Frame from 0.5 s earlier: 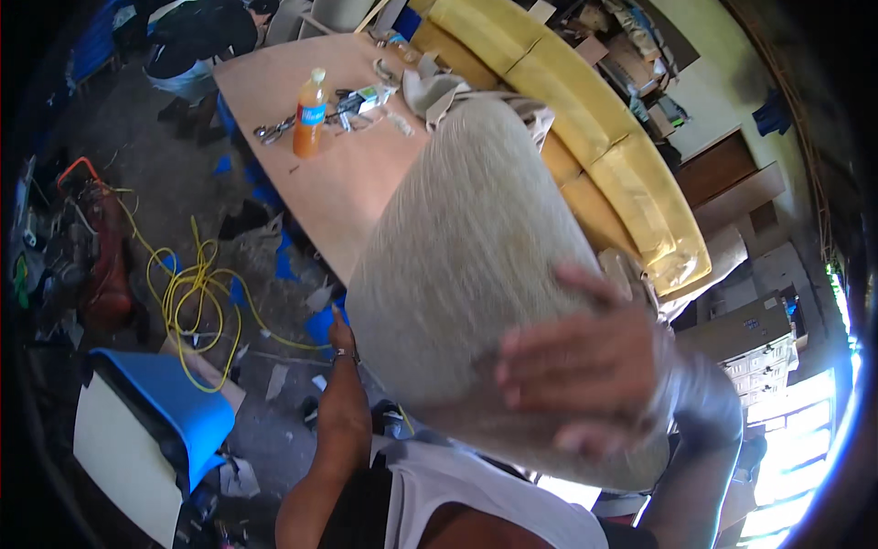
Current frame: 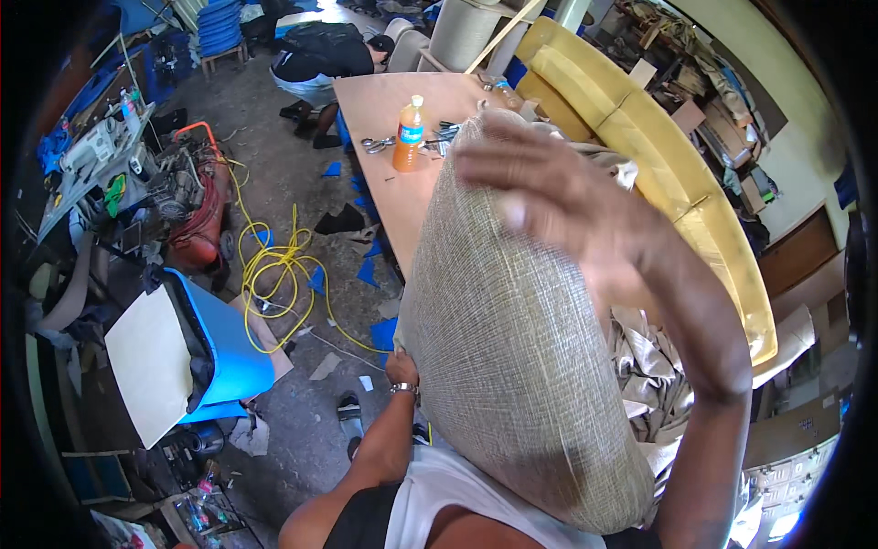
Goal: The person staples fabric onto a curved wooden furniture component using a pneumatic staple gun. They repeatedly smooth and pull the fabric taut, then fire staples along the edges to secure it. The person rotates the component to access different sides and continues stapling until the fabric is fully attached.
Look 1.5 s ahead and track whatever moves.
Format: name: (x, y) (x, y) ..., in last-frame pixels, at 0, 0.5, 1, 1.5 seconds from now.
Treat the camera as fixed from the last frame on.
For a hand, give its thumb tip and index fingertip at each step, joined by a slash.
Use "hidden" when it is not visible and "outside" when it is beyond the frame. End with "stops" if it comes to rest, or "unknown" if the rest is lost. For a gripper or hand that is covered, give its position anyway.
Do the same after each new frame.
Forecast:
curved gray fabric-covered furniture panel: (510, 329) (509, 325) (432, 309) (437, 309)
left hand: (400, 349)/(398, 355) (408, 336)/(418, 341) (410, 371)/(408, 374) (374, 359)/(370, 362)
right hand: (500, 232)/(476, 184) (612, 355)/(542, 338) (541, 518)/(539, 489) (578, 538)/(574, 513)

